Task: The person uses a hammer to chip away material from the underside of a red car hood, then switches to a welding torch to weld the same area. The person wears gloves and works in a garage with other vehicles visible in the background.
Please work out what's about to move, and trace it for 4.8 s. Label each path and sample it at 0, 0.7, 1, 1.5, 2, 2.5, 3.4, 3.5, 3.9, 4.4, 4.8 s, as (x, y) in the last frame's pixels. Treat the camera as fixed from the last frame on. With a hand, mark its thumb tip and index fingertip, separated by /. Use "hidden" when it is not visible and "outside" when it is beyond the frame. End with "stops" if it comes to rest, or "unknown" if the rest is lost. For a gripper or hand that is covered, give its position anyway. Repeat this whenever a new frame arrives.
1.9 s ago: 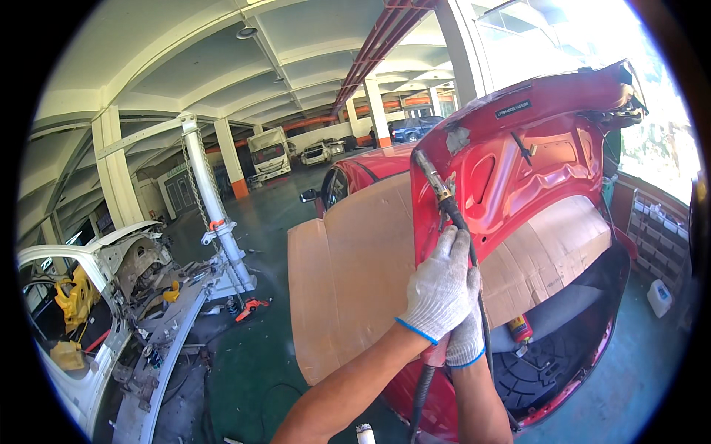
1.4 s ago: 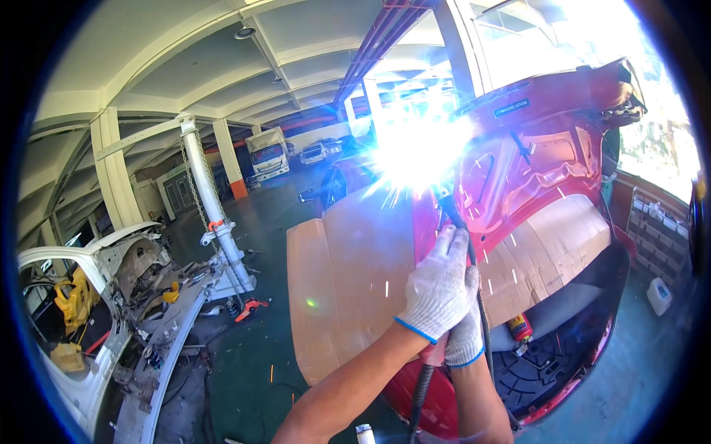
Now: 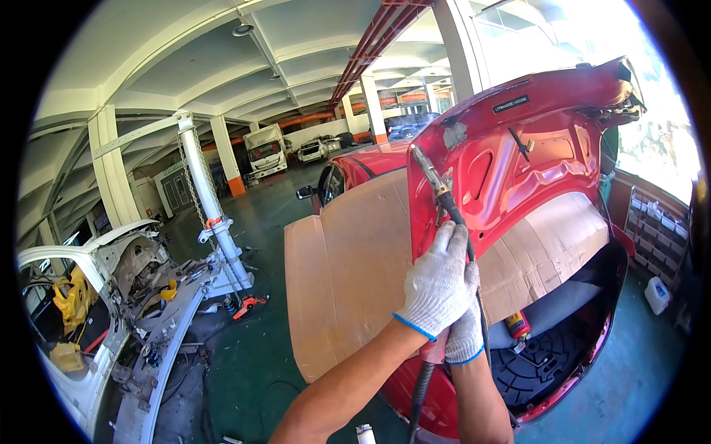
welding torch with red handle: (457, 222) (459, 225) (462, 222) (460, 220) (460, 219) (497, 300) (588, 382) (583, 371) (529, 377) (460, 334) (451, 360)
cigarette: hidden hidden hidden hidden hidden hidden (262, 258) (268, 252) (281, 264) (285, 309) (367, 344)
left hand: (472, 268)/(459, 228) (474, 270)/(460, 231) (478, 266)/(462, 228) (475, 265)/(460, 226) (474, 263)/(459, 225) outside/(402, 423) (256, 273)/(268, 254) (259, 268)/(272, 248) (266, 287)/(291, 264) (313, 348)/(325, 333) (414, 373)/(442, 405)
right hand: (466, 271)/(445, 260) (461, 278)/(448, 264) (460, 276)/(450, 264) (460, 272)/(450, 262) (461, 269)/(447, 260) (472, 362)/(464, 339) (522, 427)/(552, 408) (514, 420)/(548, 397) (465, 415)/(487, 397) (450, 403)/(448, 382) (445, 411)/(444, 386)

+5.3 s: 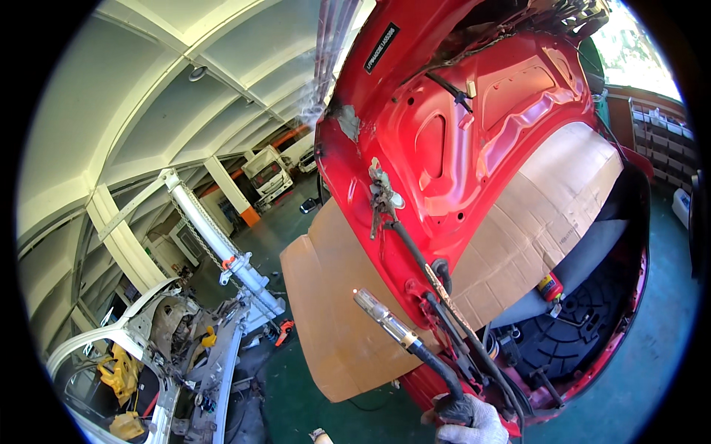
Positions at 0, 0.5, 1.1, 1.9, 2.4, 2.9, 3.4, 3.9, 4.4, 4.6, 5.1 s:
welding torch with red handle: (447, 374) (431, 278) (407, 239) (408, 229) (408, 228) (408, 233) (405, 233) (399, 230) (401, 230) (407, 232) (406, 238)
left hand: outside (443, 325)/(414, 275) (426, 283)/(400, 242) (426, 278)/(402, 237) (428, 277)/(403, 238) (427, 283)/(403, 240) (422, 281)/(399, 239) (418, 280)/(395, 240) (417, 279)/(396, 238) (424, 282)/(403, 236) (422, 287)/(399, 243)
right hand: (439, 432)/(440, 401) (422, 350)/(418, 326) (411, 304)/(402, 289) (421, 293)/(412, 277) (417, 297)/(410, 278) (416, 302)/(409, 280) (409, 304)/(404, 283) (418, 295)/(406, 281) (412, 301)/(407, 278) (415, 302)/(408, 283) (407, 312)/(403, 293)

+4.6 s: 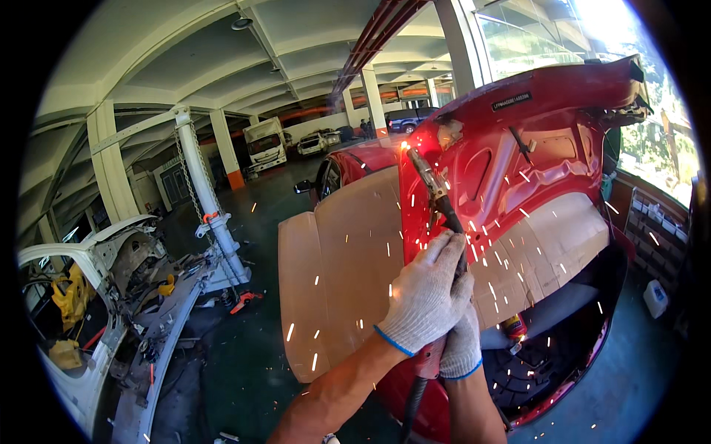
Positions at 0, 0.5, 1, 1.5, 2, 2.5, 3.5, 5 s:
welding torch with red handle: (458, 233) (457, 238) (456, 232) (455, 230) (457, 232) (442, 319) (398, 338) (345, 320)
cigarette: hidden hidden hidden hidden hidden hidden (259, 314) (243, 289)
left hand: (467, 275)/(459, 235) (464, 279)/(455, 240) (465, 273)/(455, 236) (464, 274)/(453, 236) (466, 274)/(455, 236) (389, 365)/(383, 338) (269, 336)/(269, 293) (267, 306)/(252, 281)
right hand: (445, 293)/(437, 277) (439, 298)/(433, 284) (444, 292)/(441, 272) (442, 291)/(439, 273) (444, 294)/(434, 279) (425, 381)/(420, 358) (415, 404)/(410, 386) (400, 401)/(397, 391)

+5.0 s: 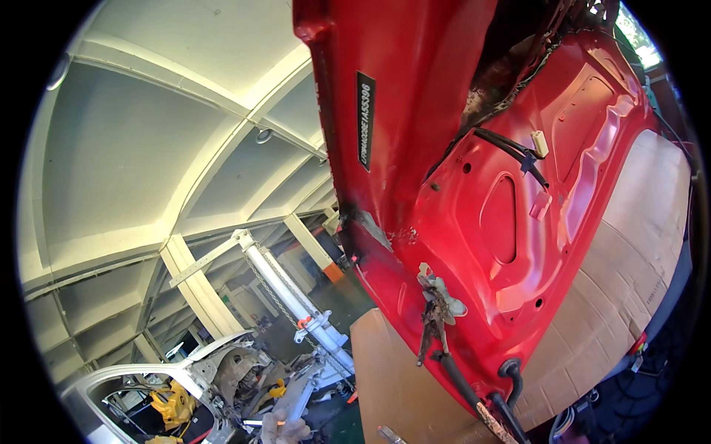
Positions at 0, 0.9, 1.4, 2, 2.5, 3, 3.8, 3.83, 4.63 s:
welding torch with red handle: (391, 436) outside outside (495, 348) (496, 334) (503, 329) (501, 326) stops
cigarette: (261, 424) outside hidden hidden hidden hidden hidden hidden hidden
right hand: outside outside outside (511, 419)/(496, 396) (512, 403)/(495, 381) (518, 390)/(497, 373) stops

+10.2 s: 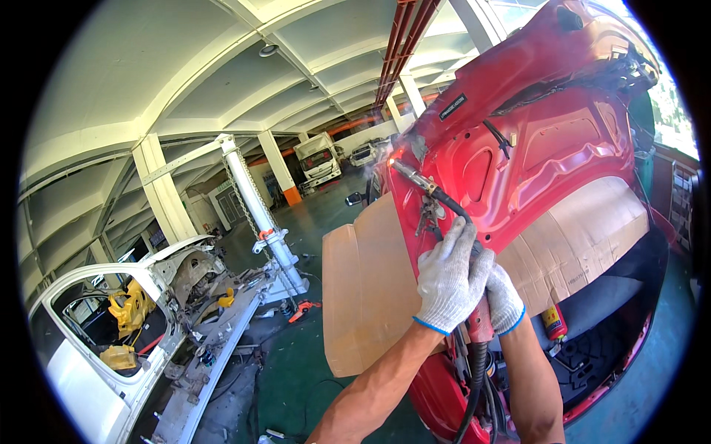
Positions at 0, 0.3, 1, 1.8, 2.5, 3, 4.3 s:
welding torch with red handle: (467, 219) (467, 220) (469, 220) (465, 219) (466, 218) (467, 220) outside
left hand: (486, 255)/(470, 227) (485, 254)/(469, 228) (486, 258)/(472, 231) (485, 255)/(470, 229) (485, 255)/(470, 228) (485, 257)/(471, 229) outside
right hand: (474, 264)/(459, 254) (474, 263)/(458, 253) (474, 268)/(458, 258) (473, 265)/(458, 256) (474, 263)/(457, 254) (473, 265)/(459, 256) outside

